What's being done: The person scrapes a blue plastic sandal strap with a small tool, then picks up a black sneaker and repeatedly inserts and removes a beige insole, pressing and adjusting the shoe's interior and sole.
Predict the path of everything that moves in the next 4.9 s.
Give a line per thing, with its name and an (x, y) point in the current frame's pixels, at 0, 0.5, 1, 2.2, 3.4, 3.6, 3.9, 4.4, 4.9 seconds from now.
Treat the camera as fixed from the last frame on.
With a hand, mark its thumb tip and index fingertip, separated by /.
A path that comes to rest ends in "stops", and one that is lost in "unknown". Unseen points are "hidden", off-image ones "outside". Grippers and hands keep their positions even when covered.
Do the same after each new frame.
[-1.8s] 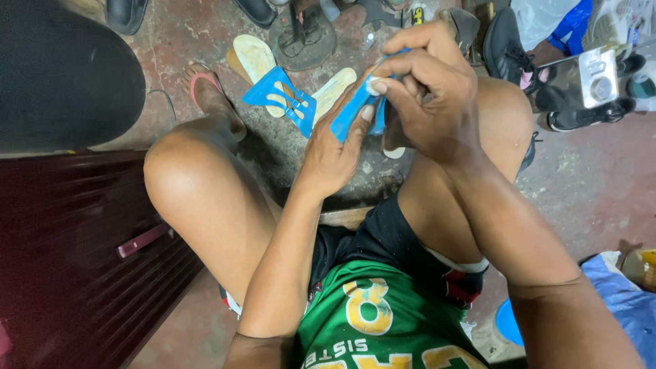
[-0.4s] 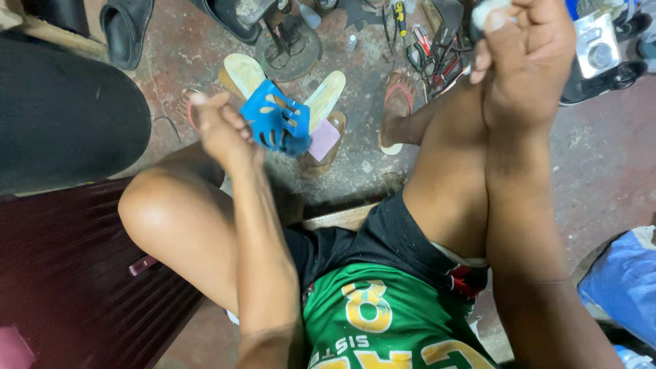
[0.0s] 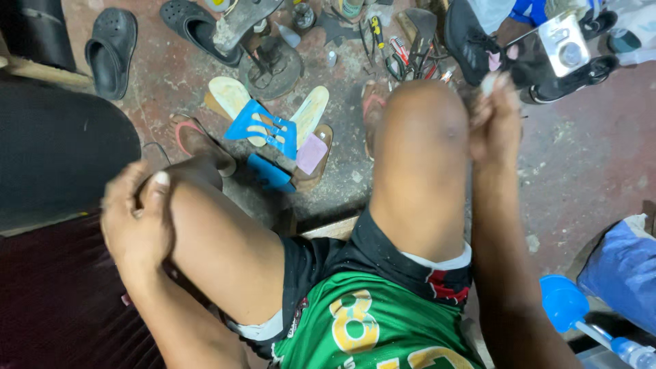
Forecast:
small white wad: (489, 84) (445, 115) (413, 137) (399, 121) stops
small glue bottle: (331, 58) (331, 58) (331, 58) (331, 58) (332, 70) (344, 85) (355, 86) (362, 93) (360, 100)
left hand: (160, 180)/(141, 166) (186, 121)/(214, 135) (226, 98)/(239, 119) (201, 104)/(219, 103) (336, 73)/(339, 30) (356, 77)/(354, 69) (371, 75)/(378, 69) (373, 80)/(366, 75) (371, 87)/(365, 83)
right hand: (502, 66)/(495, 72) (426, 136)/(426, 146) (407, 99)/(404, 96) outside (332, 39)/(334, 26) (342, 36)/(341, 27) (348, 34)/(357, 35) (348, 47)/(362, 45) (354, 55)/(364, 59)

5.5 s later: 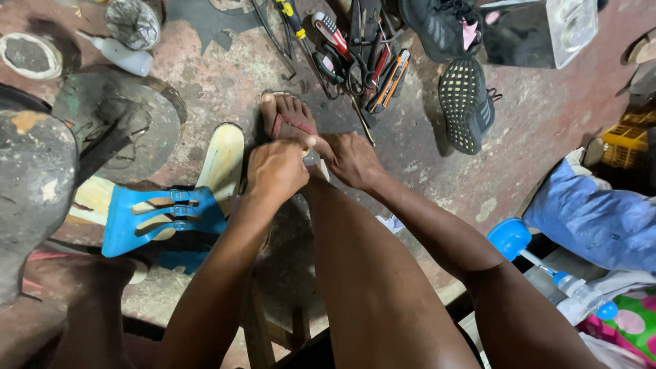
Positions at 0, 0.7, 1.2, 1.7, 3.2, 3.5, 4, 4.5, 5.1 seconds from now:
small glue bottle: (306, 152) (243, 118) (218, 130) hidden hidden hidden hidden hidden hidden
black sneaker with loose perforated sole: (465, 105) (465, 105) (472, 119) (518, 198) outside hidden hidden hidden outside
left hand: (307, 153)/(307, 147) (271, 107)/(247, 84) (240, 104)/(217, 81) (278, 181)/(253, 158) outside unknown
right hand: (290, 131)/(312, 140) (423, 71)/(427, 66) (459, 106)/(489, 88) (615, 222)/(580, 180) unknown

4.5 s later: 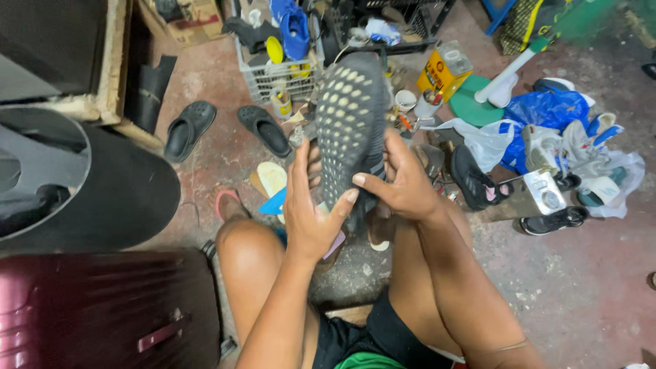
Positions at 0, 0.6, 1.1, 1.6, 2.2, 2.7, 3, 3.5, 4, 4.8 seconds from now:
black sneaker with loose perforated sole: (352, 133) (309, 167) (306, 177) (313, 168) (358, 154) (374, 163) (376, 166) (387, 165) (389, 176) (392, 178)
left hand: (356, 193)/(302, 140) (304, 181)/(277, 140) (273, 171)/(277, 147) (297, 170)/(275, 148) (324, 196)/(322, 163) (364, 231)/(350, 193) (360, 218)/(348, 191) (360, 230)/(348, 203) (356, 229)/(349, 207) (354, 230)/(354, 213)
right hand: (356, 179)/(362, 129) (322, 203)/(321, 167) (315, 214)/(313, 177) (333, 179)/(329, 145) (384, 139)/(373, 119) (392, 137)/(382, 127) (381, 144)/(383, 127) (377, 150)/(396, 127) (369, 154)/(395, 131) (376, 157)/(399, 130)

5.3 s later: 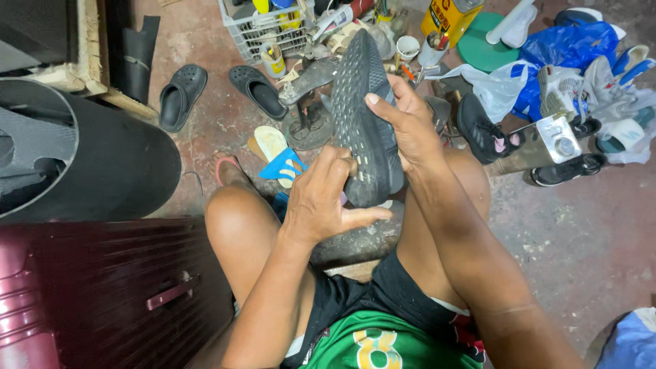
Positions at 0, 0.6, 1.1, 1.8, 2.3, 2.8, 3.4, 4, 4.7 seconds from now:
black sneaker with loose perforated sole: (365, 118) (366, 114) (369, 106) (323, 114) (304, 125) (304, 139) (305, 137) (306, 150) (345, 94)
left hand: (383, 215)/(348, 171) (367, 189)/(339, 162) (317, 156)/(318, 150) (290, 140)/(297, 144) (296, 145)/(302, 148) (295, 146)/(306, 145) (317, 162)/(332, 169) (313, 182)/(342, 189) (331, 176)/(313, 164)
right hand: (371, 99)/(369, 78) (377, 90)/(367, 70) (382, 84)/(377, 64) (311, 145)/(339, 79) (314, 147)/(319, 106) (330, 115)/(323, 105) (324, 131)/(327, 109) (369, 87)/(343, 93) (445, 52)/(420, 41)

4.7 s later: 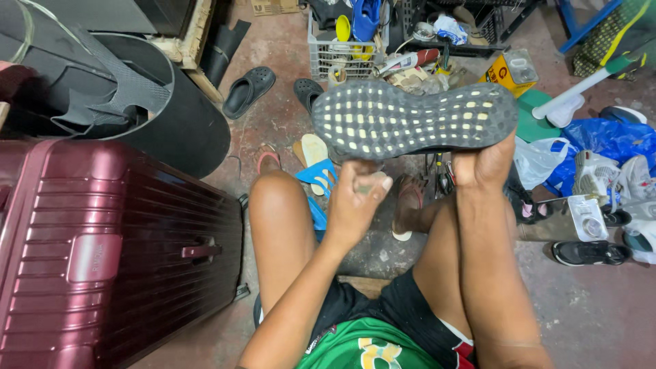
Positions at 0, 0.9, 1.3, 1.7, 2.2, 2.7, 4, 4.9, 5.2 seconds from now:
black sneaker with loose perforated sole: (412, 121) (443, 178) (457, 193) (431, 177) (422, 176) (423, 180) (368, 197) (403, 173) (413, 178)
left hand: (387, 182)/(372, 169) (444, 176)/(429, 133) (431, 227)/(432, 161) (410, 213)/(411, 150) (405, 215)/(407, 150) (409, 197)/(406, 186) (361, 198)/(366, 187) (383, 193)/(380, 156) (394, 202)/(380, 150)
right hand: (509, 108)/(490, 95) (459, 261)/(468, 237) (457, 224)/(466, 221) (445, 175)/(448, 180) (451, 147)/(448, 150) (445, 184)/(451, 167) (369, 231)/(388, 187) (400, 206)/(420, 167) (416, 208)/(428, 169)

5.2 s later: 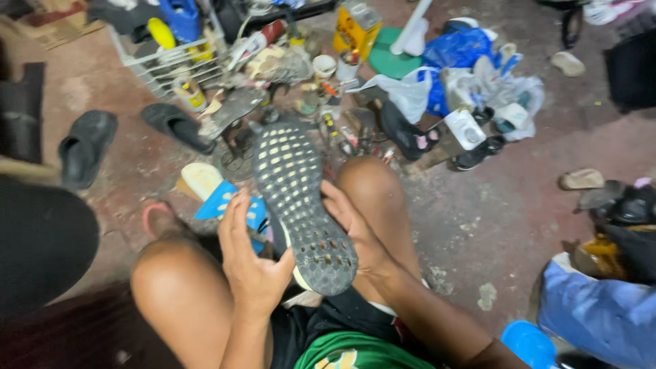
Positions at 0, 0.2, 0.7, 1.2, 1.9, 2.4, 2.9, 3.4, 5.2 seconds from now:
black sneaker with loose perforated sole: (301, 207) (343, 200) (458, 88) (414, 108) (420, 106) (421, 105) (417, 106) (417, 106) (450, 122)
left hand: (294, 242)/(243, 198) (292, 248)/(248, 198) (267, 229)/(242, 198) (276, 230)/(253, 198) (275, 235)/(252, 202) (276, 235)/(252, 200) (277, 234)/(254, 199) (280, 233)/(257, 198) unknown
right hand: (319, 245)/(315, 181) (383, 199)/(350, 170) (469, 121)/(451, 103) (428, 135)/(418, 129) (442, 132)/(423, 114) (444, 132)/(423, 115) (440, 134)/(424, 121) (440, 130)/(422, 115) (433, 130)/(417, 100)

